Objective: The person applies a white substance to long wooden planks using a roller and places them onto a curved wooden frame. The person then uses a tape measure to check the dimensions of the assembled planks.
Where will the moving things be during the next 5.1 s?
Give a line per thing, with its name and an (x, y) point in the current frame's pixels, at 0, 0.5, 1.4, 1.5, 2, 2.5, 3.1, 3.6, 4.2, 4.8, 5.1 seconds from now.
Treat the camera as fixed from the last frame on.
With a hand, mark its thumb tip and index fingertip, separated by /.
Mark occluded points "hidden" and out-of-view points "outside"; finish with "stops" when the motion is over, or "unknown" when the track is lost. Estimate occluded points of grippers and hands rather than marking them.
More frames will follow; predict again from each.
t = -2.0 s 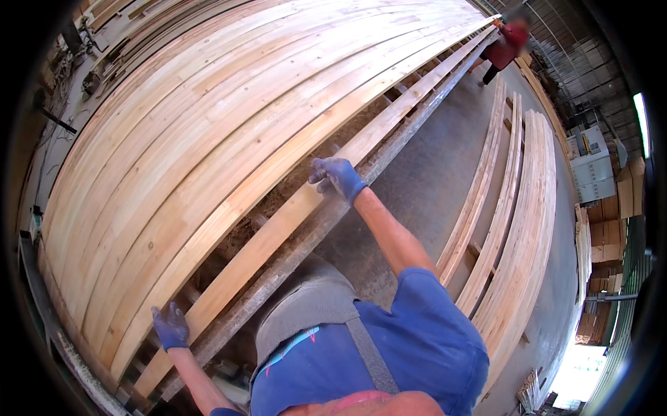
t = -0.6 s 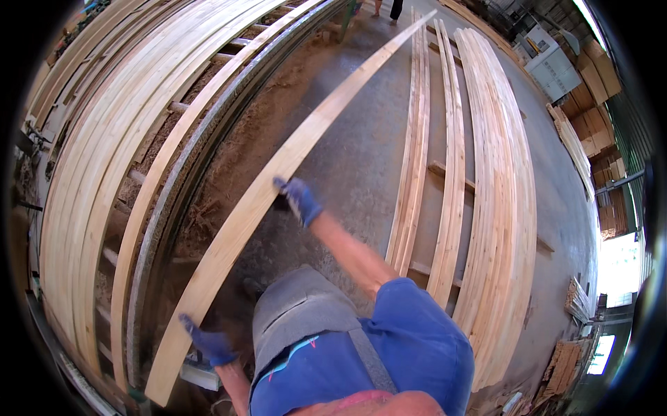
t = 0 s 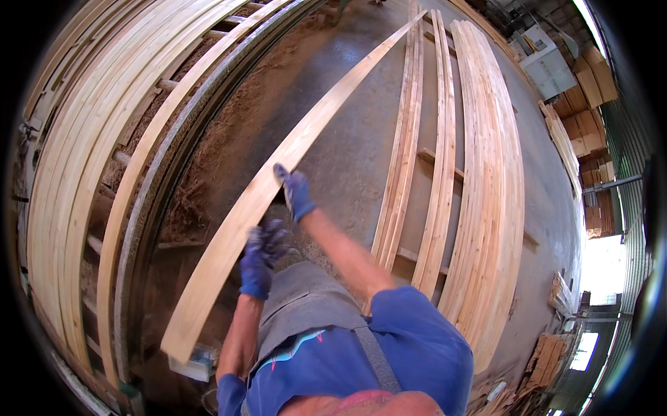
long pale wooden plank: (287, 154) (332, 147) hidden hidden hidden hidden hidden hidden hidden hidden hidden
long narrow wooden plank: (154, 130) (154, 130) (133, 222) (129, 231) (122, 224) (111, 210) (117, 134) (147, 107) (126, 157) (96, 216) (86, 231)
left hand: (262, 231)/(270, 223) (227, 308)/(231, 307) (127, 265)/(126, 270) (123, 255)/(116, 258) (107, 249)/(104, 252) (101, 243)/(96, 247) (100, 262)/(99, 268) (103, 285)/(113, 284) (101, 286)/(111, 276) (95, 259)/(101, 257) (95, 259)/(103, 255)
right hand: (272, 167)/(275, 176) (348, 123)/(343, 129) (278, 192)/(279, 187) (211, 171)/(212, 165) (144, 149)/(146, 145) (135, 149)/(136, 145) (125, 159)/(125, 157) (135, 140)/(142, 148) (140, 147)/(145, 159) (139, 140)/(146, 146) (85, 181)/(82, 172)

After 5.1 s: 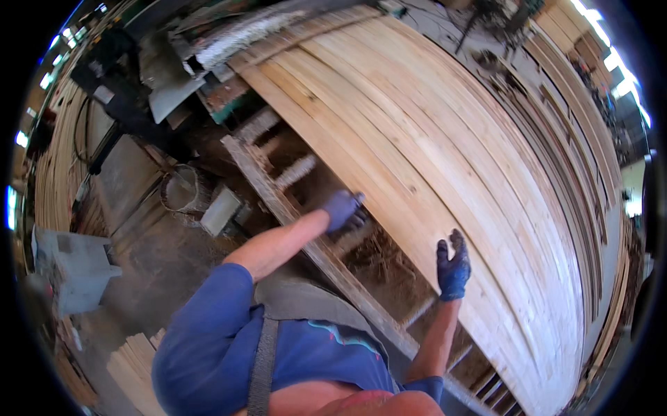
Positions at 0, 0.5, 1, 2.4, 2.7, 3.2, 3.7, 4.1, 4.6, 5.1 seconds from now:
long narrow wooden plank: (394, 220) (368, 178) (403, 238) stops
orange tape measure: hidden (200, 37) hidden (321, 89) (381, 190) (377, 246) (358, 286) (375, 349) (471, 250) (477, 238)
left hand: (363, 195)/(363, 204) (379, 200)/(374, 214) (205, 25)/(203, 19) (319, 104)/(330, 70) (364, 196)/(380, 162) (375, 231)/(364, 237) (370, 213)/(360, 225) (371, 126)/(372, 150) (393, 237)/(396, 251) (390, 237)/(395, 249)
right hand: (443, 243)/(456, 234) (448, 219)/(464, 214) (365, 215)/(378, 206) (357, 186)/(371, 176) (369, 194)/(381, 181) (369, 254)/(380, 239) (348, 286)/(362, 280) (370, 343)/(383, 335) (472, 239)/(470, 244) (476, 228)/(478, 229)

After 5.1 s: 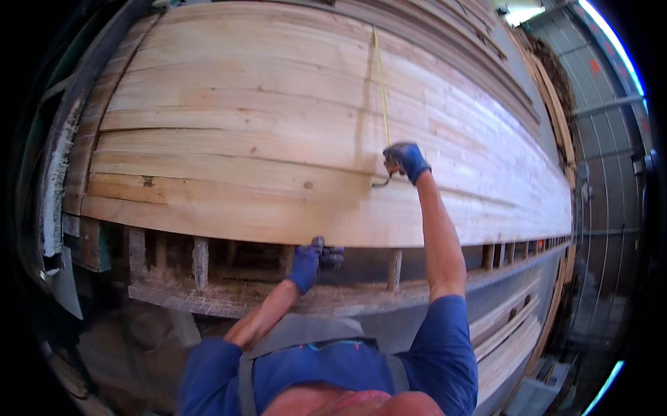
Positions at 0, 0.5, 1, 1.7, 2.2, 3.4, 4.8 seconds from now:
orange tape measure: (393, 163) (375, 267) (369, 265) (368, 268) (366, 270) (365, 269) (393, 183)
left hand: (318, 237)/(330, 240) (313, 236)/(324, 238) (305, 232)/(315, 234) (305, 234)/(313, 235) (304, 235)/(310, 236) (309, 233)/(317, 236) (209, 333)/(215, 319)
right hand: (385, 159)/(388, 158) (372, 261)/(376, 255) (369, 264)/(370, 256) (367, 265)/(368, 257) (368, 266)/(368, 257) (366, 265)/(367, 257) (384, 166)/(389, 171)

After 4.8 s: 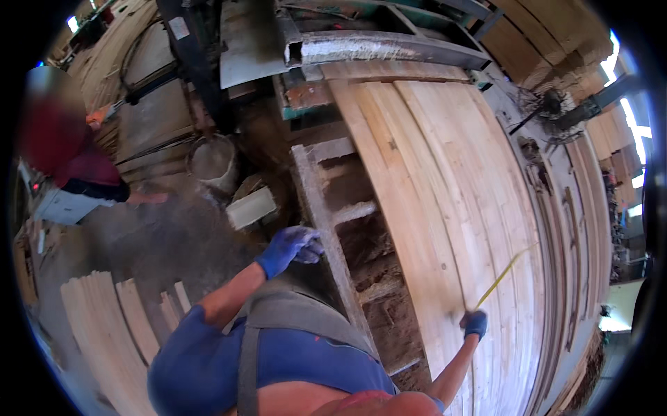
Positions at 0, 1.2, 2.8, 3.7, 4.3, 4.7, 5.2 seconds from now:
orange tape measure: (468, 319) (357, 26) stops
left hand: (305, 233)/(315, 235) (225, 251)/(232, 253) (228, 240)/(234, 240) (388, 255)/(413, 231) (383, 257)/(410, 231) stops
right hand: (472, 307)/(470, 313) (344, 30)/(346, 28) (361, 234)/(371, 225) (463, 295)/(469, 294) (460, 296)/(465, 295) (489, 278)/(491, 276) (500, 267)/(505, 264)

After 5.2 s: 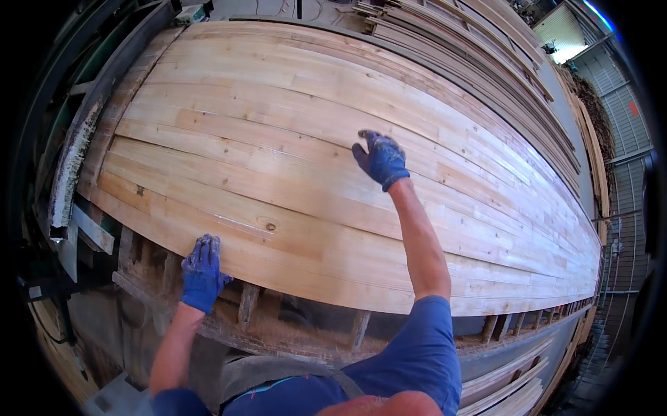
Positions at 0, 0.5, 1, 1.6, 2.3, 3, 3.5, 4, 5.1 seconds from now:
left hand: (227, 279)/(214, 239) (228, 281)/(214, 242) (229, 277)/(214, 242) (231, 273)/(219, 240) (142, 352)/(140, 345) unknown
right hand: (356, 149)/(364, 137) (356, 138)/(368, 123) (359, 106)/(372, 91) (343, 120)/(358, 105) (154, 300)/(153, 289) (193, 263)/(201, 259) (211, 238)/(224, 239) (208, 240)/(220, 241) (140, 315)/(142, 315)

